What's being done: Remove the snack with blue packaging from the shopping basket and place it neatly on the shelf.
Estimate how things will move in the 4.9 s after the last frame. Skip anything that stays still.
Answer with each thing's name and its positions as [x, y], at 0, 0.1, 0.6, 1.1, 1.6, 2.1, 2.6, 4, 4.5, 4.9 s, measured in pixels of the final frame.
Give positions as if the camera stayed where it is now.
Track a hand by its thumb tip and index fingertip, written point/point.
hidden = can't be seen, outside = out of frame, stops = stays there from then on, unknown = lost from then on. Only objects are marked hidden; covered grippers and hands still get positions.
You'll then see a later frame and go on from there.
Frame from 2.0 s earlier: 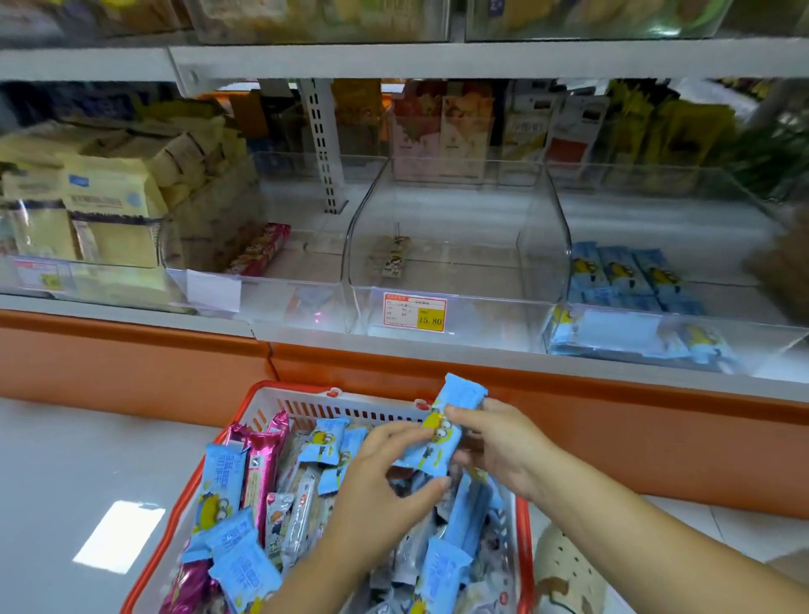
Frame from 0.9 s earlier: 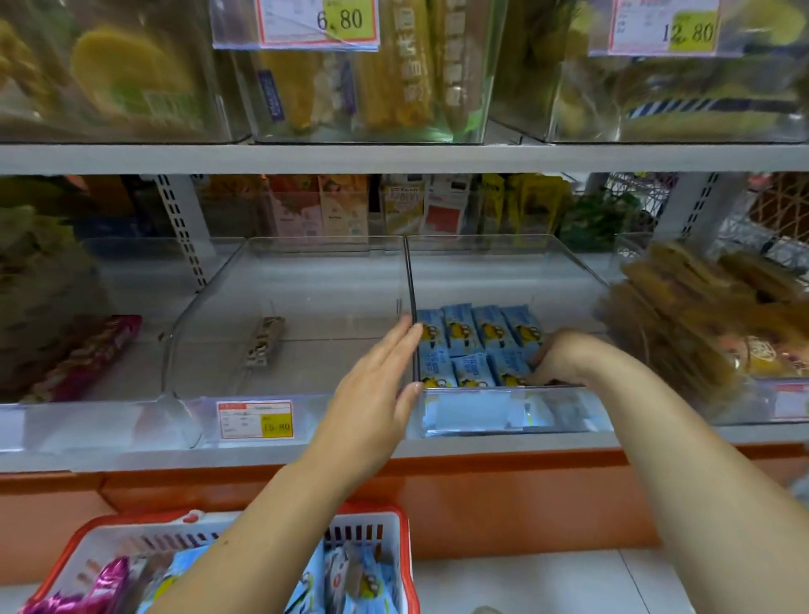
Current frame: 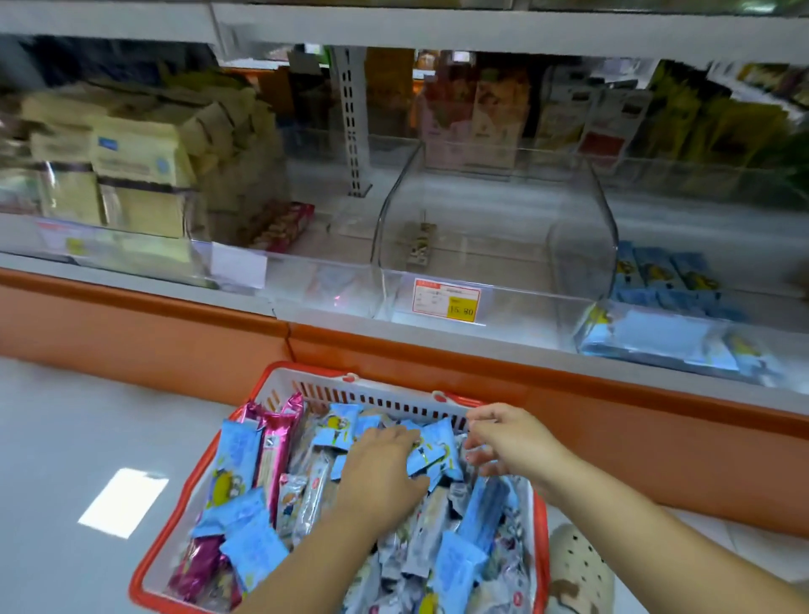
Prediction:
blue cartoon snack packet: [436, 449] [436, 449] [450, 437] [602, 295] [763, 293] [734, 312] stops
blue cartoon snack packet: hidden hidden hidden hidden hidden hidden [443, 448] [641, 228] [597, 257] [627, 261]
left hand: [423, 462]/[415, 417] [418, 456]/[417, 419] [454, 472]/[454, 431] [549, 366]/[553, 327] [621, 295]/[616, 229] [503, 352]/[513, 322] [460, 469]/[434, 422] [626, 264]/[616, 199] [629, 268]/[624, 208] [554, 313]/[555, 262]
right hand: [471, 427]/[465, 423] [472, 429]/[464, 429] [445, 424]/[436, 423] [604, 304]/[606, 272] [758, 302]/[785, 294] [804, 270]/[803, 255] [527, 413]/[519, 408] [635, 214]/[642, 218] [594, 257]/[605, 261] [704, 209]/[696, 202]

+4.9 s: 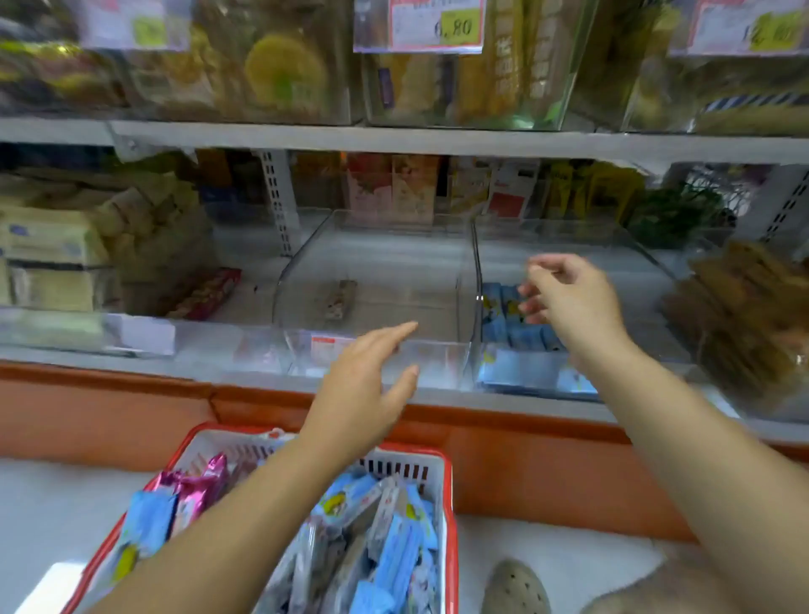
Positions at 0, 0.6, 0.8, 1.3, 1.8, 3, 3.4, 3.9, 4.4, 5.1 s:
blue cartoon snack packet: [397, 555] [397, 555] [393, 568] [377, 482] [377, 450] [514, 313] [517, 313] stops
blue cartoon snack packet: [370, 600] [370, 600] [370, 600] [370, 600] [370, 600] [370, 600] [370, 600] outside [362, 574] [549, 251]
left hand: [417, 367]/[416, 321] [355, 593]/[356, 539] [355, 593]/[356, 541] [340, 487]/[366, 498] [342, 472]/[347, 433] [489, 314]/[480, 263] [394, 470]/[408, 440] outside/[371, 577] [359, 530]/[354, 522] [475, 333]/[474, 280]
right hand: [533, 270]/[526, 265] [413, 539]/[411, 506] [391, 565]/[391, 542] [388, 473]/[384, 450] [401, 433]/[395, 395] [523, 298]/[530, 305] [504, 311]/[493, 306] [409, 547]/[401, 539] [379, 591]/[383, 561] [554, 276]/[566, 266]

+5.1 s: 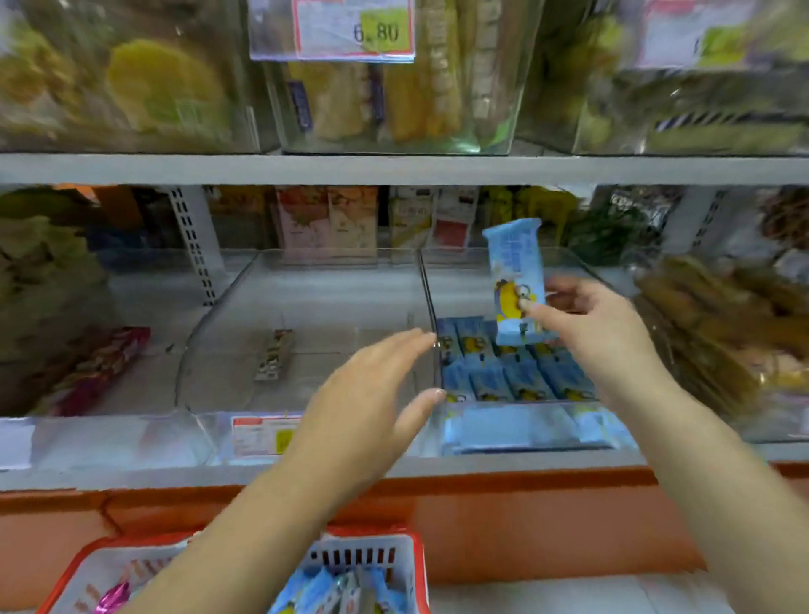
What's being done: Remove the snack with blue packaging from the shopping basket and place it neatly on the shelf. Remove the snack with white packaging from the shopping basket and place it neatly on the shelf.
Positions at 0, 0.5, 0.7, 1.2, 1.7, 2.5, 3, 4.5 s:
blue cartoon snack packet: [517, 281] [509, 331] [521, 346] [521, 346] [521, 346] [521, 346] [521, 346] hidden
blue cartoon snack packet: outside outside outside outside outside [304, 581] [381, 444] [533, 335]
left hand: [442, 383]/[435, 318] [454, 366]/[446, 304] [455, 358]/[444, 299] [209, 613]/[225, 561] outside outside/[242, 579] [342, 512]/[348, 469] outside
right hand: [520, 304]/[530, 291] [508, 338]/[528, 342] [527, 307]/[536, 301] [392, 508]/[375, 499] outside/[283, 613] [306, 587]/[307, 547] [393, 478]/[394, 411] outside

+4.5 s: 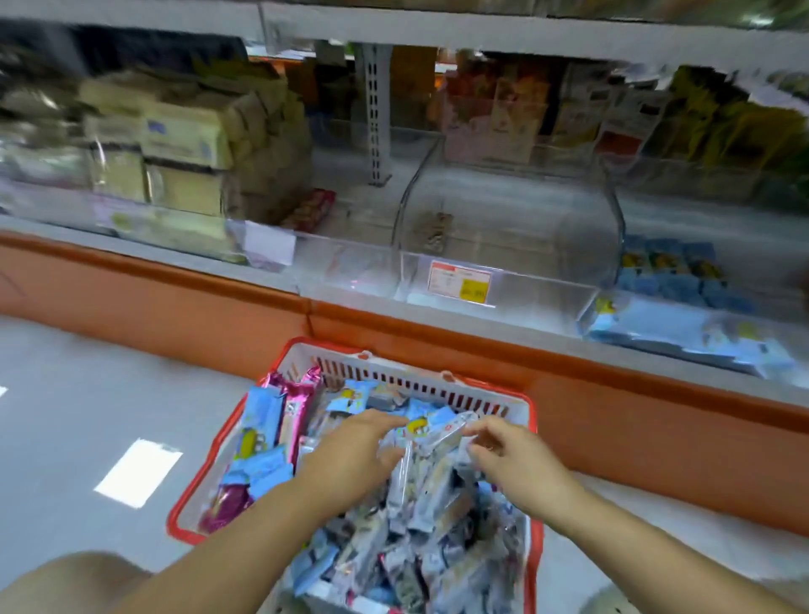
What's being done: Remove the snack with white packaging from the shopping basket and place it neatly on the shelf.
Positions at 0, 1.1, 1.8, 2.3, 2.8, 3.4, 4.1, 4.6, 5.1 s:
white wrapped snack bar: [403, 479] [439, 416] [438, 277] [450, 248] [421, 273] stops
white wrapped snack bar: hidden hidden hidden hidden hidden [398, 482] [410, 470] [479, 189] [442, 261]
left hand: [404, 441]/[408, 407] [425, 442]/[436, 418] [425, 279]/[424, 241] [396, 252]/[390, 208] [379, 266]/[383, 224] [402, 447]/[400, 415] [416, 441]/[415, 407] [395, 278]/[381, 224] [379, 288]/[373, 232]
right hand: [468, 446]/[455, 432] [450, 375]/[440, 397] [466, 294]/[453, 279] [451, 256]/[452, 257] [427, 270]/[440, 277] [448, 393]/[439, 386] [406, 458]/[413, 435] [478, 187]/[484, 176] [449, 267]/[456, 272]

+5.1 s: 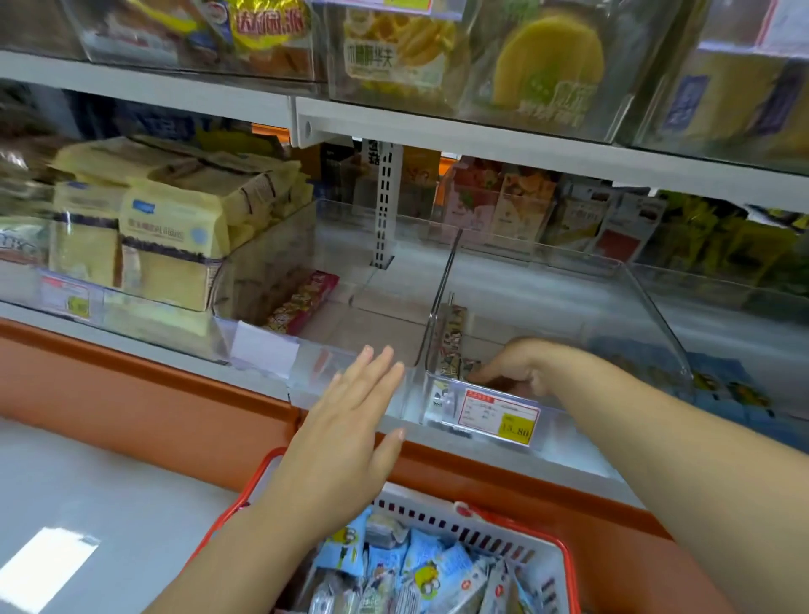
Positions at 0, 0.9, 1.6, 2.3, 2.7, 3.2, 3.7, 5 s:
white wrapped snack bar: [496, 589] [499, 602] outside [531, 358] [496, 380] hidden hidden [496, 379]
white wrapped snack bar: hidden hidden hidden hidden hidden outside outside [530, 384]
left hand: [406, 422]/[403, 352] outside/[439, 598] [459, 593]/[449, 556] [423, 410]/[406, 339] [406, 407]/[404, 347] outside/[416, 568] outside/[398, 613] [424, 419]/[405, 344]
right hand: [475, 378]/[482, 385] outside/[510, 562] outside/[469, 597] [520, 360]/[526, 362] [493, 388]/[505, 397] [468, 536]/[455, 517] outside/[432, 595] [526, 389]/[533, 389]

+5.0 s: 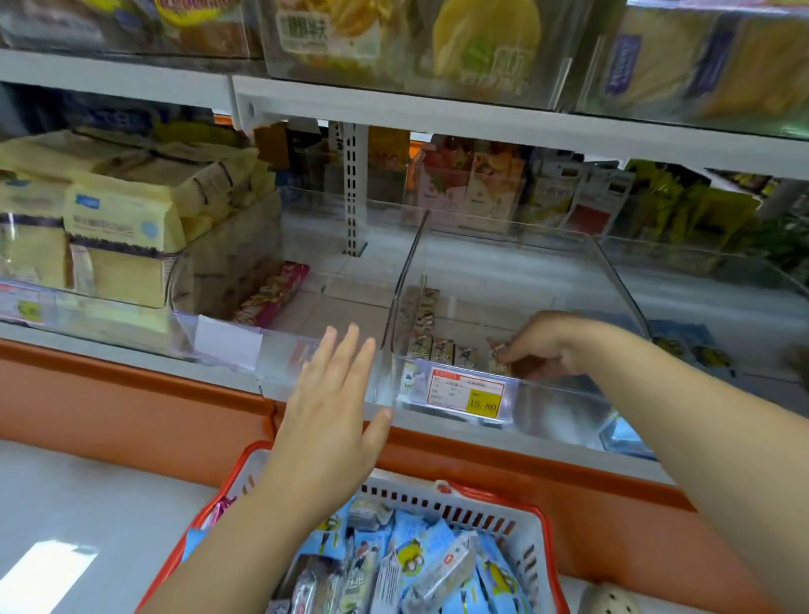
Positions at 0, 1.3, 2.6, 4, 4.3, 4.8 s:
white wrapped snack bar: hidden [432, 580] [516, 378] [525, 406] stops
white wrapped snack bar: [441, 573] [441, 573] [441, 573] [487, 604] [469, 589] [570, 326]
left hand: [391, 399]/[369, 326] outside/[419, 587] [393, 418]/[382, 351] outside/[469, 539] [443, 601]/[447, 564] [432, 426]/[410, 343]
right hand: [496, 365]/[503, 364] [447, 580]/[453, 545] [528, 349]/[530, 351] [488, 546]/[486, 533] [488, 561]/[482, 514] [563, 294]/[580, 264]

